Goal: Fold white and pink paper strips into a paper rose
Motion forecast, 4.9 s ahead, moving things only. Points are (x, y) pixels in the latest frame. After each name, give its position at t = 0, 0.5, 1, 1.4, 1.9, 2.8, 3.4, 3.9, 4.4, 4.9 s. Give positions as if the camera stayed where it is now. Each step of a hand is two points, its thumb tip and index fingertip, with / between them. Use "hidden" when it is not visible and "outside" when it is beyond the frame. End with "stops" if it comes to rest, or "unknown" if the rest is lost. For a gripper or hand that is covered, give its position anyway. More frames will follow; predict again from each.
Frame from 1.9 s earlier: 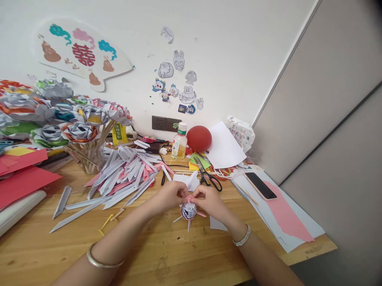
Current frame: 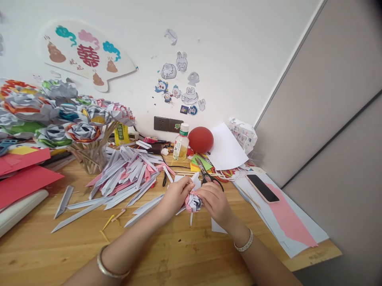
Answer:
white and pink paper rose: (193, 202) (192, 200) (193, 203) (191, 199) (189, 193) (198, 194) (199, 192) (196, 209) stops
left hand: (193, 185)/(189, 191) (191, 182)/(188, 189) (193, 185)/(191, 191) (190, 182)/(188, 188) (185, 177)/(184, 182) (197, 189)/(200, 185) (194, 193)/(198, 195) (197, 199)/(194, 201) (194, 200)/(189, 203) (194, 200)/(192, 201)
right hand: (202, 196)/(192, 196) (200, 195)/(192, 194) (200, 199)/(192, 193) (196, 204)/(189, 192) (197, 208)/(190, 187) (200, 186)/(199, 186) (200, 191)/(198, 192) (193, 198)/(196, 197) (194, 200)/(197, 199) (196, 197)/(199, 199)

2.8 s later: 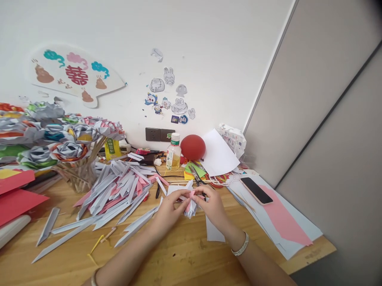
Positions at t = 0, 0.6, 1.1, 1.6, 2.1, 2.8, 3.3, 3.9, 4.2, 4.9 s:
white and pink paper rose: (191, 203) (192, 201) (190, 220) (190, 220) (191, 218) (189, 220) (186, 219) (183, 217) (182, 220) (184, 216)
left hand: (190, 199)/(193, 194) (187, 203)/(191, 205) (191, 209)/(188, 211) (188, 210)/(183, 214) (188, 210)/(187, 212) (186, 210)/(185, 213) (187, 201)/(182, 210) (183, 199)/(179, 208) (183, 199)/(178, 209) (186, 201)/(179, 208)
right hand: (193, 195)/(192, 195) (193, 200)/(191, 201) (187, 208)/(190, 207) (188, 210)/(191, 209) (190, 207)/(194, 208) (190, 208)/(190, 210) (186, 207)/(183, 211) (184, 217)/(180, 212) (181, 224)/(181, 217) (185, 215)/(181, 210)

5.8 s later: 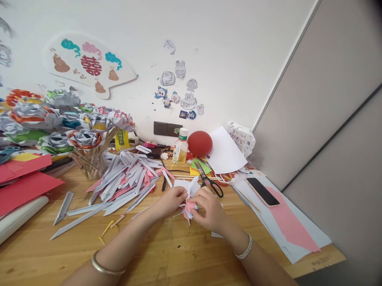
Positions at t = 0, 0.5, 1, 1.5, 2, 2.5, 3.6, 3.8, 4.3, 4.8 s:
white and pink paper rose: (189, 209) (192, 198) (197, 200) (198, 197) (194, 214) (193, 217) (193, 215) (192, 214) (189, 213) (190, 211)
left hand: (191, 195)/(184, 201) (192, 186)/(184, 194) (196, 193)/(197, 195) (198, 194)/(201, 192) (200, 202)/(195, 204) (195, 207)/(190, 207) (194, 204)/(190, 207) (193, 198)/(195, 199) (192, 196)/(189, 202) (191, 192)/(189, 198)
right hand: (192, 208)/(187, 205) (202, 199)/(195, 199) (201, 190)/(200, 189) (201, 192)/(201, 192) (193, 201)/(197, 200) (192, 205)/(196, 203) (194, 202)/(196, 207) (194, 202)/(195, 207) (193, 203)/(192, 208) (196, 202)/(188, 204)

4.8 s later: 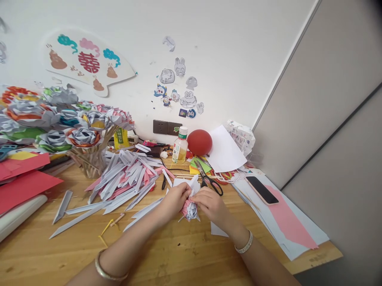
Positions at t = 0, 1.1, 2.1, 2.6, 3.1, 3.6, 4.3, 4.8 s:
white and pink paper rose: (190, 209) (190, 207) (188, 196) (190, 191) (190, 192) (189, 193) (188, 197) (191, 189)
left hand: (191, 191)/(189, 196) (188, 187)/(187, 194) (189, 180)/(185, 186) (185, 179)/(190, 181) (196, 188)/(196, 187) (190, 183)/(191, 190) (193, 189)/(193, 197) (191, 185)/(192, 186)
right hand: (196, 201)/(188, 203) (194, 203)/(188, 202) (200, 197)/(193, 187) (192, 198)/(193, 187) (194, 196)/(192, 188) (199, 191)/(196, 186) (203, 188)/(198, 188) (203, 185)/(199, 186)

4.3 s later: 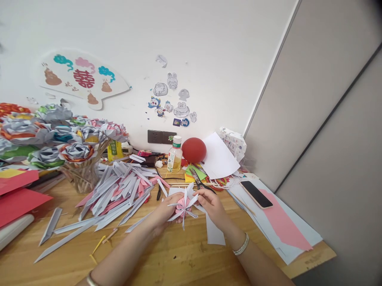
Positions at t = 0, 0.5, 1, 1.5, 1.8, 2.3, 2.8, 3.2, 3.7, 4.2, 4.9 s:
white and pink paper rose: (183, 207) (187, 198) (188, 199) (189, 198) (191, 198) (191, 196) (192, 200) (194, 207) (194, 207) (193, 205) (189, 198)
left hand: (188, 198)/(189, 206) (186, 194)/(188, 195) (192, 203)/(193, 188) (190, 202)/(193, 191) (189, 205)/(195, 196) (189, 204)/(189, 186) (191, 208)/(190, 193) (193, 216)/(198, 200) (195, 218)/(197, 200) (192, 211)/(196, 200) (188, 205)/(186, 185)
right hand: (198, 196)/(193, 197) (198, 193)/(195, 195) (195, 195)/(194, 197) (194, 197)/(194, 197) (195, 196)/(195, 196) (198, 194)/(197, 193) (196, 197)/(193, 195) (195, 202)/(190, 201) (195, 205)/(188, 203) (194, 203)/(188, 203) (193, 198)/(192, 195)

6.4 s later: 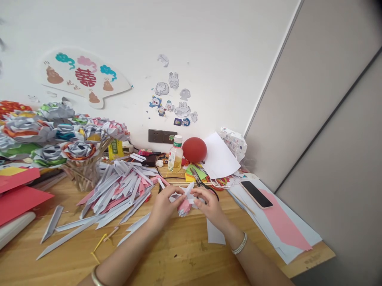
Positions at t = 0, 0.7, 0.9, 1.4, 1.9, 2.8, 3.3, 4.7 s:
white and pink paper rose: (186, 203) (185, 207) (187, 210) (189, 218) (192, 221) (188, 209) (189, 213) (189, 222)
left hand: (184, 195)/(184, 195) (189, 197)/(188, 201) (191, 199)/(189, 202) (192, 204)/(189, 205) (192, 209)/(186, 209) (188, 200)/(188, 197) (192, 202)/(189, 205) (189, 211)/(185, 214)
right hand: (194, 200)/(191, 192) (193, 204)/(188, 198) (192, 203)/(190, 201) (189, 206)/(193, 205) (191, 209)/(194, 207) (192, 201)/(192, 199) (194, 203)/(190, 201) (192, 210)/(193, 210)

